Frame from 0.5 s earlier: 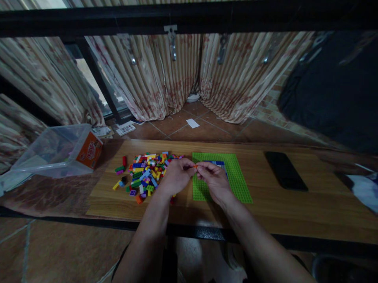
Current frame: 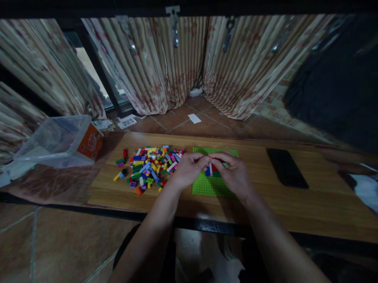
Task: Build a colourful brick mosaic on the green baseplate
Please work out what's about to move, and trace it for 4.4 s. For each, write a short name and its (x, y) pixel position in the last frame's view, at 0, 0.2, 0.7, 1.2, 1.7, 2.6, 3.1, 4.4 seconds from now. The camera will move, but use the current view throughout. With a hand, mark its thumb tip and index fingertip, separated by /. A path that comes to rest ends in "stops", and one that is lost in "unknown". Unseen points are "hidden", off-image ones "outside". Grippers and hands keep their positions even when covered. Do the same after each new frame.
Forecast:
small orange brick: (210, 158) (225, 155) (222, 165) (221, 166) (218, 165) (219, 165) hidden hidden
left hand: (211, 159)/(211, 167) (209, 158)/(211, 163) (206, 165)/(208, 167) (205, 168)/(207, 171) (204, 169)/(206, 171) (207, 176)/(216, 166) (211, 174)/(216, 167) (183, 157)/(188, 146)
right hand: (212, 160)/(207, 158) (228, 158)/(225, 157) (224, 165)/(222, 165) (223, 166)/(221, 166) (220, 166)/(218, 167) (221, 164)/(220, 165) (221, 165)/(221, 165) (231, 154)/(233, 155)

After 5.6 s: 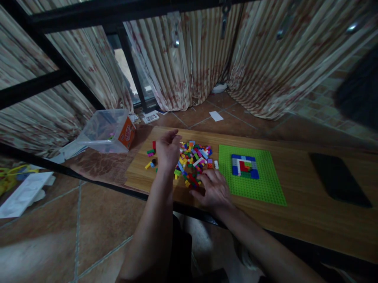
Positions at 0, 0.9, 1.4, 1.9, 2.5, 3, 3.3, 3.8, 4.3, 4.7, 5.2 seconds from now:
small red brick: hidden hidden (240, 164) (266, 157) (248, 167) (249, 166) (248, 164) (253, 161) (248, 165) (249, 163) (250, 162)
left hand: (181, 137)/(180, 130) (214, 155)/(216, 155) (241, 166)/(239, 165) (250, 162)/(248, 162) (231, 154)/(231, 154) (231, 156)/(231, 156) (231, 157)/(231, 157) (231, 158)/(231, 157) (231, 159)/(231, 158) (230, 159)/(232, 158) (234, 163)/(238, 161)
right hand: (192, 190)/(196, 179) (219, 177)/(215, 170) (243, 165)/(241, 163) (269, 158)/(263, 161) (252, 166)/(250, 168) (251, 164)/(249, 170) (251, 163)/(248, 167) (254, 161)/(252, 162) (250, 164)/(250, 163) (251, 162)/(251, 163) (253, 161)/(251, 163)

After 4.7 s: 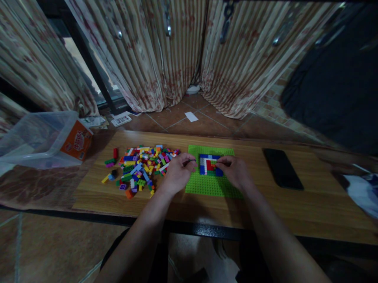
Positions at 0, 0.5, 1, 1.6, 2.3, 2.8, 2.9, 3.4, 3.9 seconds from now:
left hand: (195, 164)/(197, 162) (199, 167)/(203, 164) (204, 168)/(208, 163) (201, 166)/(204, 162) stops
right hand: (217, 163)/(217, 164) (218, 162)/(217, 164) (208, 166)/(203, 165) (223, 162)/(219, 163) (217, 167)/(214, 169) (216, 166)/(213, 171) (216, 166)/(213, 172) (215, 165)/(213, 167) (219, 163)/(218, 164)

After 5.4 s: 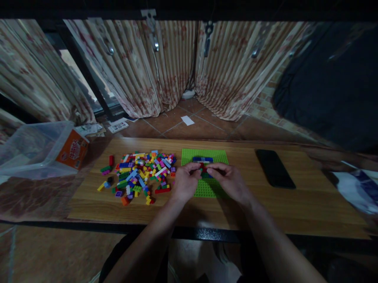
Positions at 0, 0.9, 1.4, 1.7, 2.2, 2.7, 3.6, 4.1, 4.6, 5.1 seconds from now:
left hand: (200, 171)/(203, 166) (200, 176)/(204, 170) (200, 178)/(205, 173) (200, 179)/(205, 173) (201, 180)/(205, 174) (200, 180)/(205, 175) (191, 171)/(196, 166) (148, 154)/(150, 149) (145, 155)/(149, 150) (142, 154)/(145, 150)
right hand: (209, 169)/(206, 168) (211, 168)/(209, 168) (211, 168)/(207, 171) (210, 168)/(207, 170) (211, 169)/(209, 169) (211, 168)/(209, 168) (212, 167)/(210, 167) (180, 184)/(175, 184) (162, 195)/(160, 191) (148, 207)/(149, 196)

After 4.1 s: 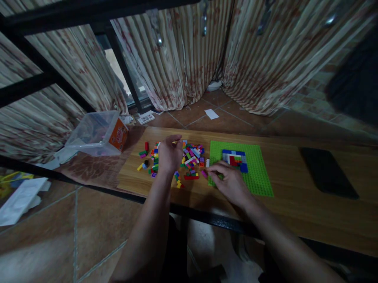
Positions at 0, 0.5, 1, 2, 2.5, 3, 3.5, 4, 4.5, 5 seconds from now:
purple and teal brick piece: hidden hidden hidden (203, 152) (219, 158) (217, 157) (217, 156) (211, 151) stops
left hand: (181, 141)/(182, 137) (179, 142)/(181, 138) (176, 141)/(178, 137) (202, 148)/(204, 149) (219, 160)/(219, 156) (220, 157)/(216, 156) (219, 157)/(218, 157) (214, 153)/(212, 153) stops
right hand: (210, 172)/(205, 172) (191, 181)/(189, 177) (179, 188)/(180, 180) (206, 153)/(203, 151) (222, 156)/(220, 156) (220, 157)/(220, 156) (229, 157)/(224, 158) (242, 163)/(238, 165) (240, 163)/(236, 169) (243, 164)/(237, 170)

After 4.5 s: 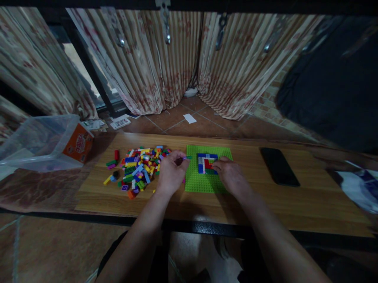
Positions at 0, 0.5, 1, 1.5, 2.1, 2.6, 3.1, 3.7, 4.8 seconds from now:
purple and teal brick piece: (188, 158) (189, 157) (187, 159) (188, 159) (190, 161) (193, 162) (173, 173) hidden hidden
left hand: (190, 160)/(188, 161) (189, 161)/(188, 161) (188, 161)/(188, 161) (189, 161)/(189, 161) (191, 163)/(190, 162) (195, 166)/(194, 162) (170, 176)/(175, 175) (158, 176)/(166, 170) (129, 165)/(130, 162)
right hand: (214, 166)/(211, 172) (216, 167)/(212, 174) (220, 164)/(215, 164) (214, 166)/(215, 167) (216, 167)/(214, 169) (237, 149)/(237, 153) (222, 162)/(218, 156) (208, 177)/(206, 159) (211, 170)/(209, 164)

